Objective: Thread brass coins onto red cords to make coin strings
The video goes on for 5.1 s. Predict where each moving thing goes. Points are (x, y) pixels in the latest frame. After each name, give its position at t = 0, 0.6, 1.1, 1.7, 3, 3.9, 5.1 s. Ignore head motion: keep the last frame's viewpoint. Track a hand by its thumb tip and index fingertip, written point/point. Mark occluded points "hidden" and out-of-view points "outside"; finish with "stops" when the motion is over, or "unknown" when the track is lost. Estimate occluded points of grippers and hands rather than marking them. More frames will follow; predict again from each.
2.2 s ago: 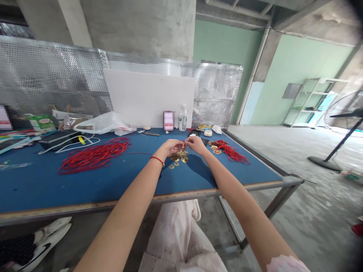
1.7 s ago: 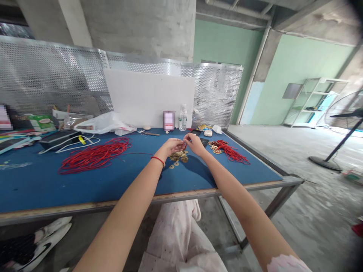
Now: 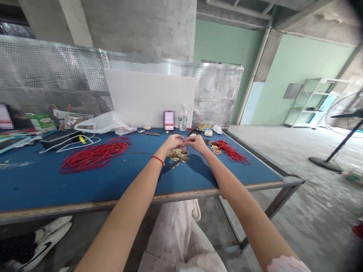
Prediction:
left hand: (185, 146)/(184, 139) (185, 143)/(184, 137) (182, 138)/(180, 135) (183, 139)/(180, 135) (185, 137)/(181, 135) stops

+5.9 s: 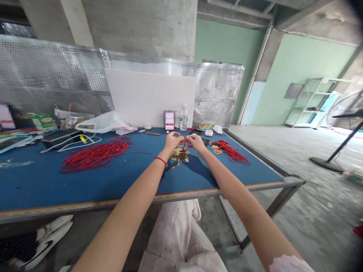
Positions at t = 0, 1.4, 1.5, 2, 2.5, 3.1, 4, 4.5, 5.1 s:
red cord strung with brass coins: (184, 148) (185, 148) (184, 148) (185, 148) (187, 146) (213, 145) (213, 144) hidden hidden
left hand: (183, 138)/(180, 135) (185, 136)/(180, 133) (185, 136)/(180, 132) (183, 133)/(178, 131) (182, 132)/(175, 131) (177, 134)/(173, 132) (177, 139)/(176, 137) (184, 147)/(181, 145) (181, 153)/(183, 147)
right hand: (186, 139)/(185, 140) (185, 139)/(185, 141) (185, 139)/(185, 141) (184, 139)/(184, 140) (186, 138)/(186, 139) (221, 138)/(222, 134) (220, 139)/(222, 136) (204, 133)/(203, 128) (177, 153)/(176, 149)

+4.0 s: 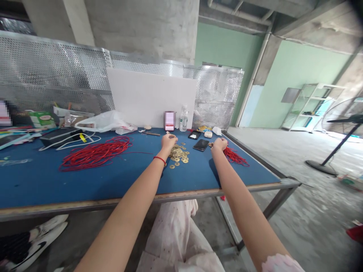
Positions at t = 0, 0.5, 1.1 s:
left hand: (177, 140)/(176, 138) (183, 148)/(181, 146) (181, 153)/(183, 148)
right hand: (219, 140)/(221, 138) (204, 135)/(203, 129) (177, 153)/(176, 149)

